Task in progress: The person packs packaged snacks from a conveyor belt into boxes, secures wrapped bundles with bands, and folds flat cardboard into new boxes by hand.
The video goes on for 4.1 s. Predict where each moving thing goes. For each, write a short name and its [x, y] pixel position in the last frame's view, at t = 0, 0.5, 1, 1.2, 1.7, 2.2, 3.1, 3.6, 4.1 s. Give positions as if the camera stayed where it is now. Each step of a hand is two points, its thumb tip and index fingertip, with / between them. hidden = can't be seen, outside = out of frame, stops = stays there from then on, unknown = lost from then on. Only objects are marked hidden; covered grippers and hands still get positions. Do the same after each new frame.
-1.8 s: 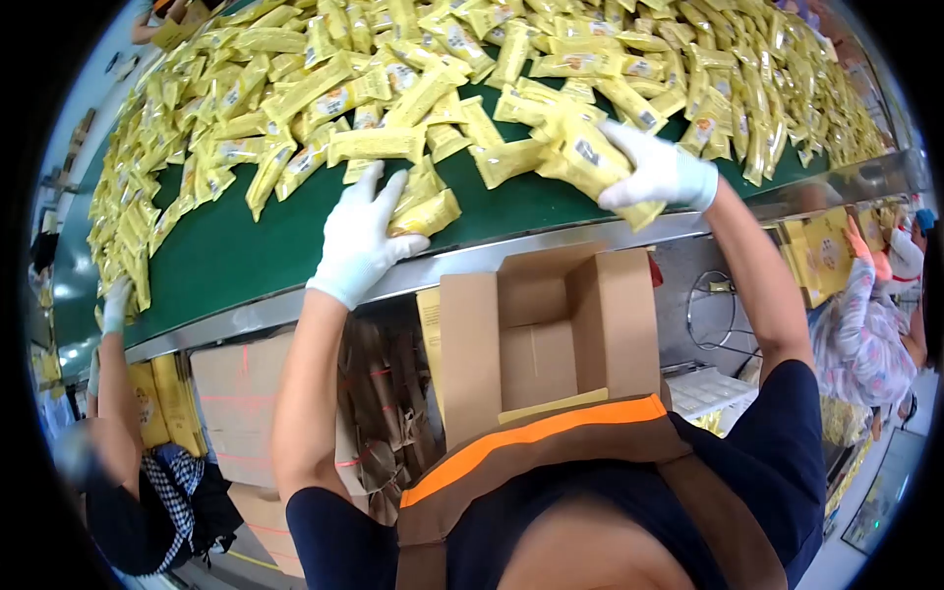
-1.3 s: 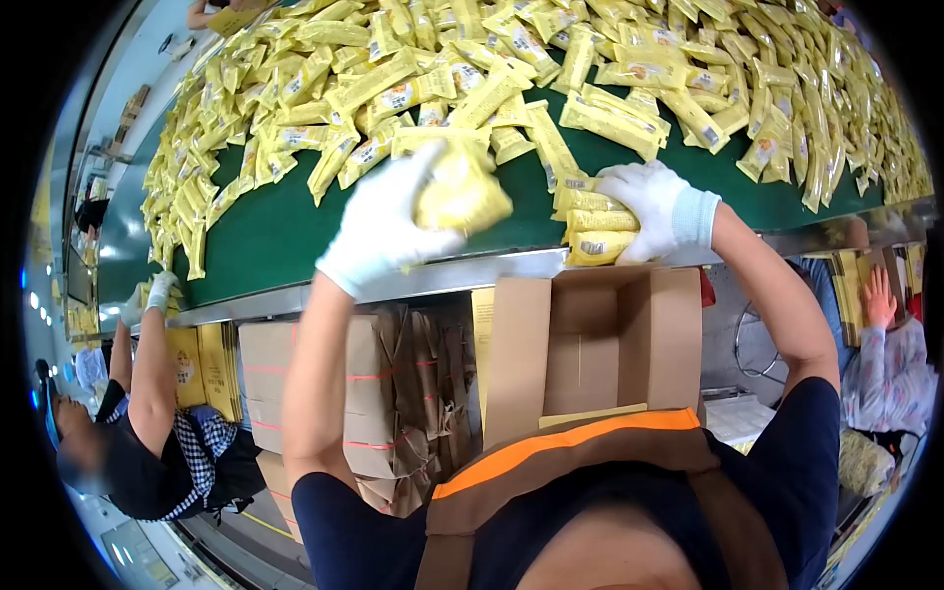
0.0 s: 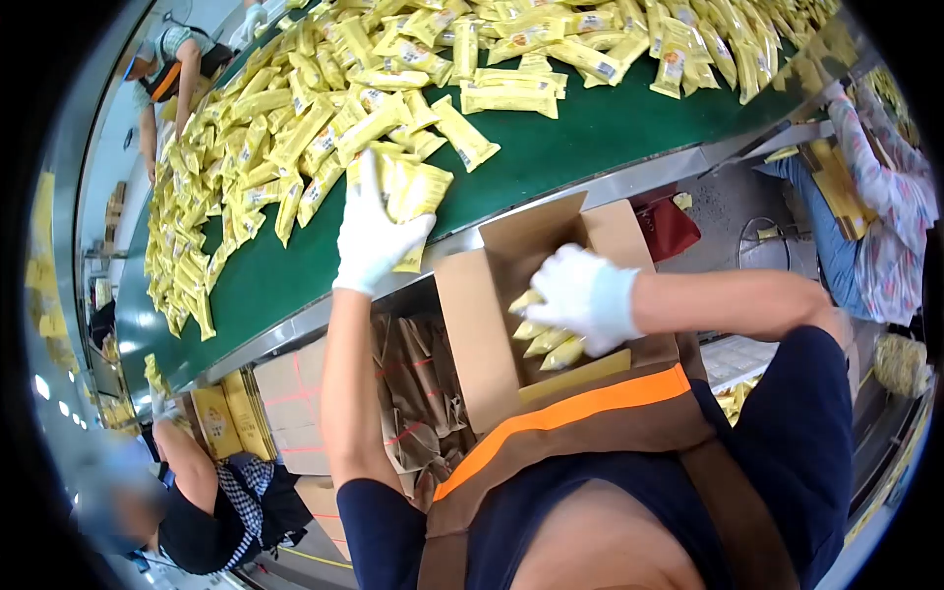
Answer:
bunch of yellow snack packets: [550, 327] [547, 370] [554, 359] [558, 341] stops
bunch of yellow snack packets: [407, 199] [563, 279] [547, 282] [545, 274] stops
bunch of yellow snack packets: hidden hidden hidden hidden hidden [524, 180] [560, 99] [612, 145] [598, 53]
bunch of yellow snack packets: hidden hidden hidden hidden [389, 147] [432, 157] [443, 160] [527, 121] [529, 120]
left hand: [426, 221]/[365, 151] [550, 323]/[568, 244] [554, 296]/[562, 274] [548, 277]/[573, 235] [396, 165]/[370, 126] [427, 180]/[418, 133] [453, 186]/[427, 138] [524, 156]/[520, 105] [531, 159]/[533, 99]
right hand: [582, 339]/[541, 304] [561, 376]/[531, 359] [561, 373]/[545, 364] [525, 81]/[515, 72] [494, 59]/[494, 29] [543, 176]/[544, 153] [595, 105]/[573, 70] [634, 159]/[622, 119] [586, 47]/[579, 51]

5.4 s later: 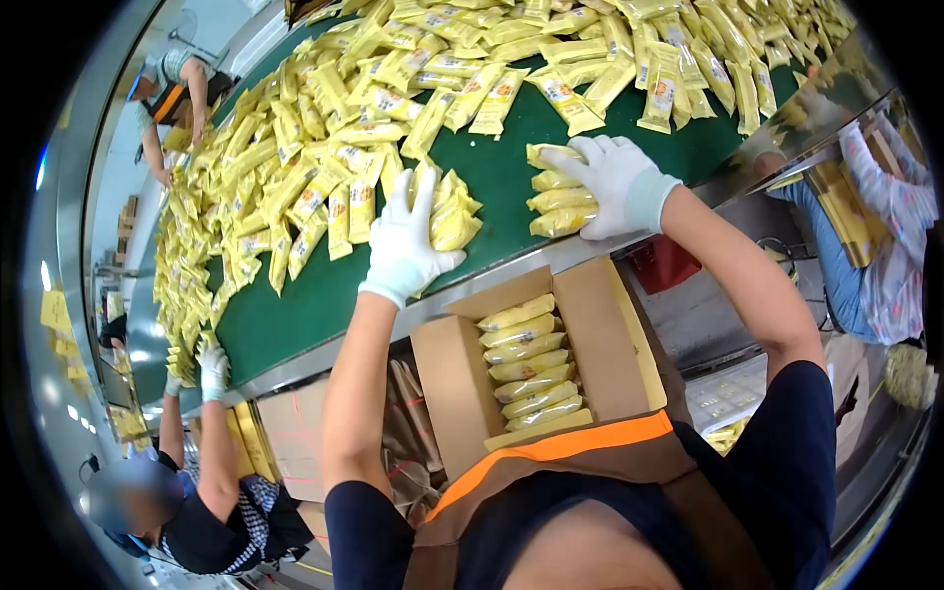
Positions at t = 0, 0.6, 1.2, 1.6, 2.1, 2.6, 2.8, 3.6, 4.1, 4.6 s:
bunch of yellow snack packets: [562, 192] [528, 407] [542, 419] [548, 391] [548, 391] [548, 391] [548, 391] [548, 391] [548, 391] hidden
bunch of yellow snack packets: [447, 211] [501, 369] [548, 334] [523, 323] [523, 325] [523, 325] [523, 325] [523, 325] [523, 325] hidden
small bunch of yellow snack packets: hidden hidden hidden hidden hidden [399, 136] [411, 133] [454, 152] [519, 407] [547, 411]
small bunch of yellow snack packets: hidden hidden hidden hidden [358, 218] [376, 219] [327, 228] [319, 258] [474, 315] [542, 353]
left hand: [456, 255]/[428, 170] [494, 418]/[503, 288] [540, 344]/[559, 300] [535, 351]/[543, 323] [361, 232]/[344, 218] [383, 242]/[361, 226] [343, 240]/[325, 233] [339, 282]/[328, 261] [474, 359]/[458, 308] [531, 369]/[509, 311]
right hand: [590, 224]/[557, 151] [535, 424]/[501, 393] [557, 438]/[516, 419] [521, 423]/[489, 405] [381, 177]/[353, 160] [389, 152]/[388, 106] [422, 142]/[406, 105] [441, 187]/[445, 173] [550, 429]/[520, 398] [631, 372]/[602, 372]

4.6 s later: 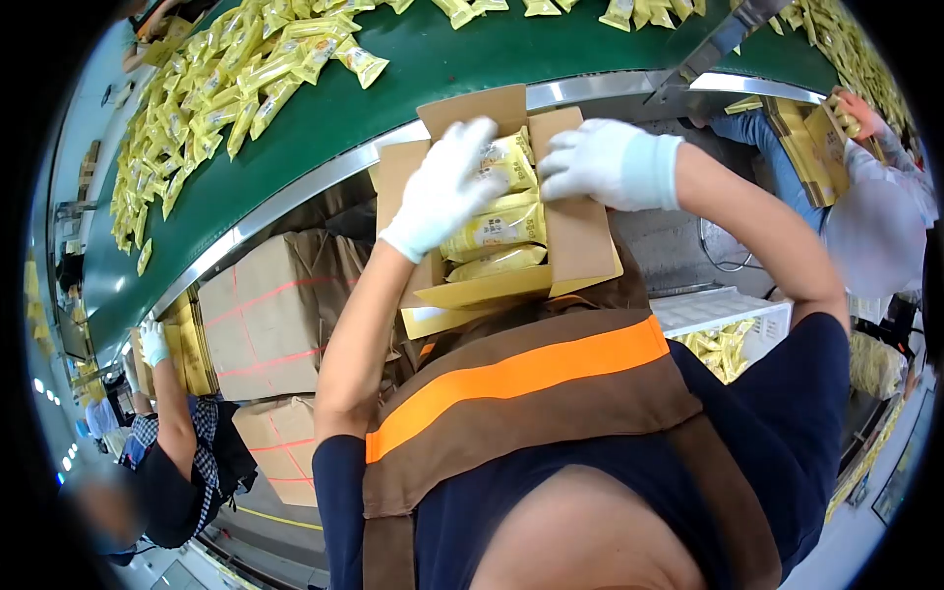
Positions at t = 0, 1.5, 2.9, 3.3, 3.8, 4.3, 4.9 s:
yellow cardboard box with brown interior: hidden [493, 223] [453, 225] [466, 241] [465, 235] [503, 186] [499, 212]
left hand: [482, 176]/[464, 124] [410, 222]/[376, 205] [298, 252]/[302, 195] [386, 331]/[462, 226] [411, 217]/[399, 163] [394, 250]/[387, 220] [442, 225]/[421, 169]

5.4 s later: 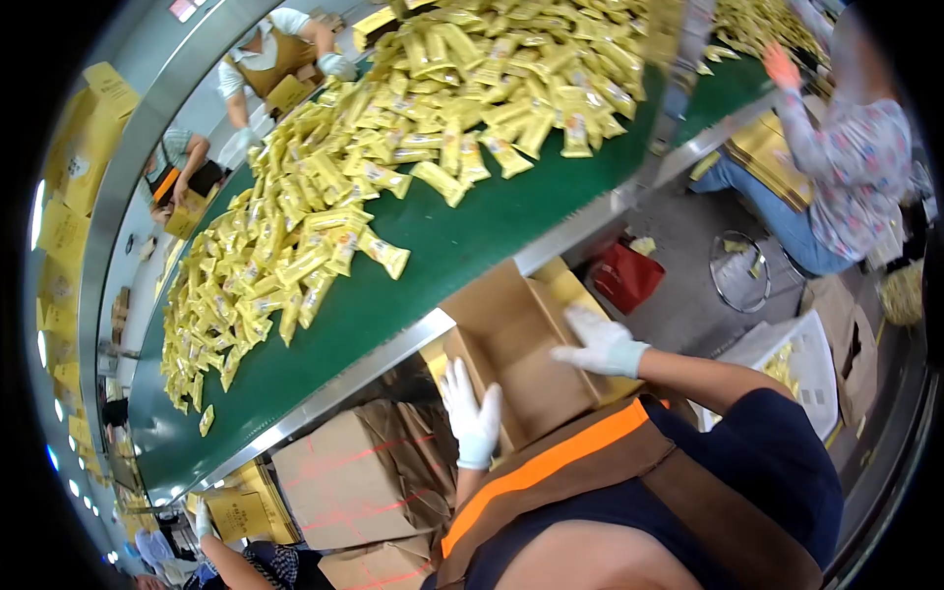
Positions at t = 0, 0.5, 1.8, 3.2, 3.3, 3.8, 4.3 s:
bunch of yellow snack packets: hidden hidden [486, 223] [515, 223] [522, 213] [467, 173] [528, 191]
bunch of yellow snack packets: hidden hidden [401, 250] [394, 245] [396, 249] [407, 258] [380, 263]
left hand: [497, 392]/[456, 361] [311, 280]/[290, 271] [402, 277]/[390, 238] [403, 271]/[380, 238] [404, 271]/[386, 239] [417, 286]/[394, 243] [391, 282]/[357, 238]
right hand: [555, 342]/[566, 298] [540, 78]/[564, 73] [504, 236]/[505, 209] [528, 234]/[511, 199] [537, 231]/[523, 190] [439, 183]/[468, 154] [533, 209]/[524, 168]

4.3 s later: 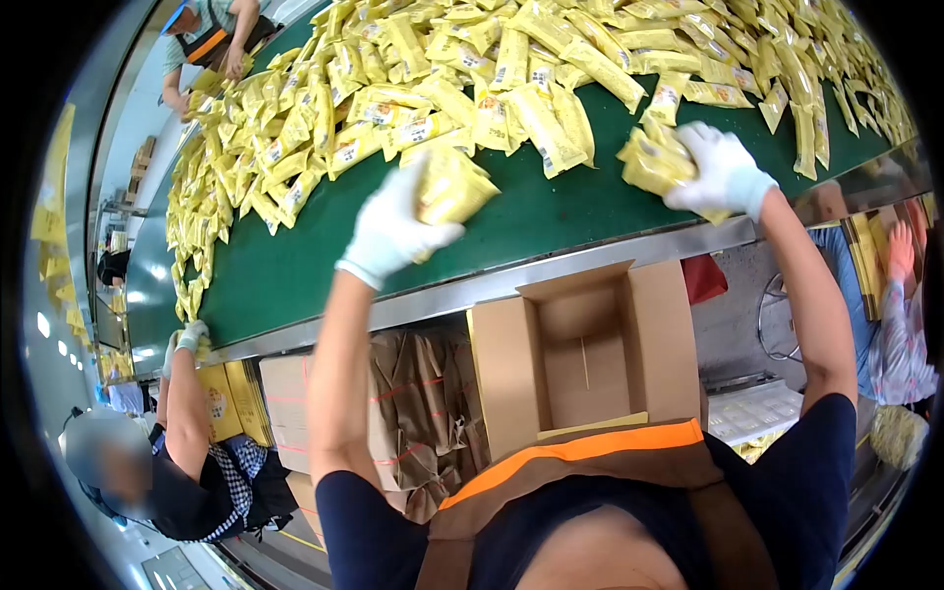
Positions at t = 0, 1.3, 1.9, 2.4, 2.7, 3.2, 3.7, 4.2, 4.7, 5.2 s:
bunch of yellow snack packets: [664, 167] [593, 361] [573, 421] [581, 401] [586, 388] stops
bunch of yellow snack packets: [448, 189] [437, 238] [596, 331] [577, 319] stops
bunch of yellow snack packets: hidden hidden hidden hidden hidden [619, 167] [606, 113] [642, 128] [654, 165] [667, 109]
bunch of yellow snack packets: hidden hidden hidden hidden hidden [487, 202] [580, 172] [521, 198] [516, 198] [516, 212]
left hand: [459, 225]/[424, 146] [466, 281]/[442, 199] [582, 359]/[608, 306] [604, 344]/[615, 316] [627, 181]/[619, 130] [500, 206]/[487, 161] [569, 196]/[564, 138] [522, 223]/[507, 171] [515, 222]/[500, 177] [515, 245]/[495, 184]
right hand: [669, 198]/[672, 140] [622, 390]/[583, 330] [594, 434]/[566, 412] [580, 426]/[562, 415] [588, 66]/[602, 31] [639, 180]/[639, 151] [597, 99]/[603, 93] [648, 160]/[648, 110] [672, 188]/[667, 145] [651, 122]/[673, 99]

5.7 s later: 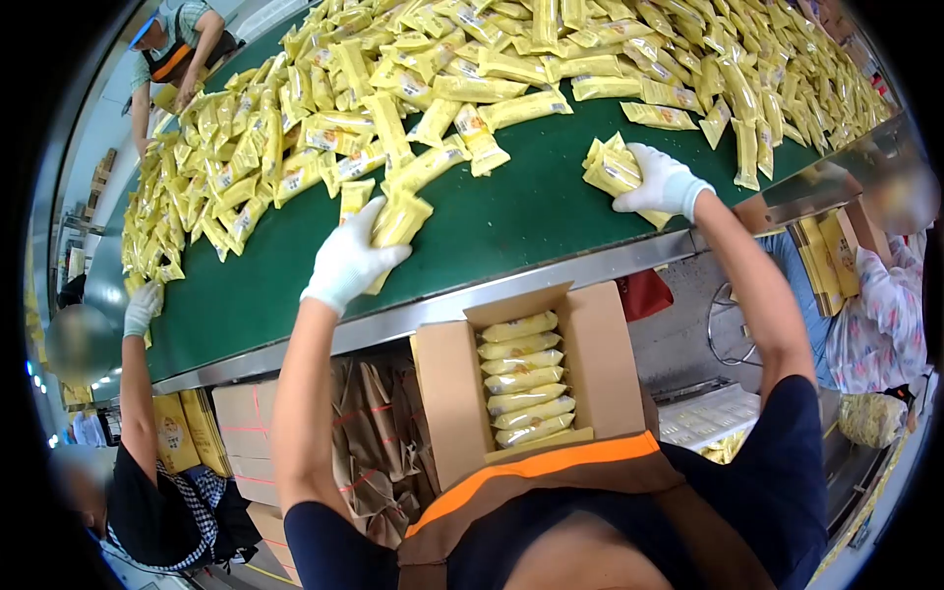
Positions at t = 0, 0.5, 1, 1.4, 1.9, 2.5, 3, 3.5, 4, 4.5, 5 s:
bunch of yellow snack packets: [622, 177] [453, 107] [581, 199] [591, 195] [602, 189] [590, 181] [575, 198] [520, 412] [525, 444] [535, 404] [535, 404]
bunch of yellow snack packets: [395, 224] [379, 220] [380, 207] [383, 219] [433, 164] [412, 237] [413, 239] [373, 253] [542, 353] [522, 342] [522, 342]
yellow snack packet: hidden hidden hidden hidden hidden [480, 140] [480, 140] [480, 140] [480, 140] [482, 144] [514, 172]
pair of yellow snack packets: hidden hidden hidden hidden hidden hidden hidden hidden hidden [427, 111] [408, 176]
left hand: [407, 251]/[378, 199] [392, 255]/[357, 209] [403, 238]/[351, 192] [404, 257]/[350, 211] [448, 203]/[405, 129] [416, 283]/[390, 205] [420, 287]/[380, 205] [405, 294]/[368, 215] [530, 393]/[556, 331] [458, 145]/[441, 103] [391, 217]/[391, 167]
right hand: [611, 200]/[620, 142] [472, 134]/[457, 73] [592, 224]/[591, 169] [608, 227]/[591, 164] [621, 217]/[608, 156] [599, 217]/[600, 156] [600, 236]/[574, 156] [551, 414]/[498, 381] [550, 457]/[522, 432] [470, 129]/[490, 97] [549, 162]/[536, 143]

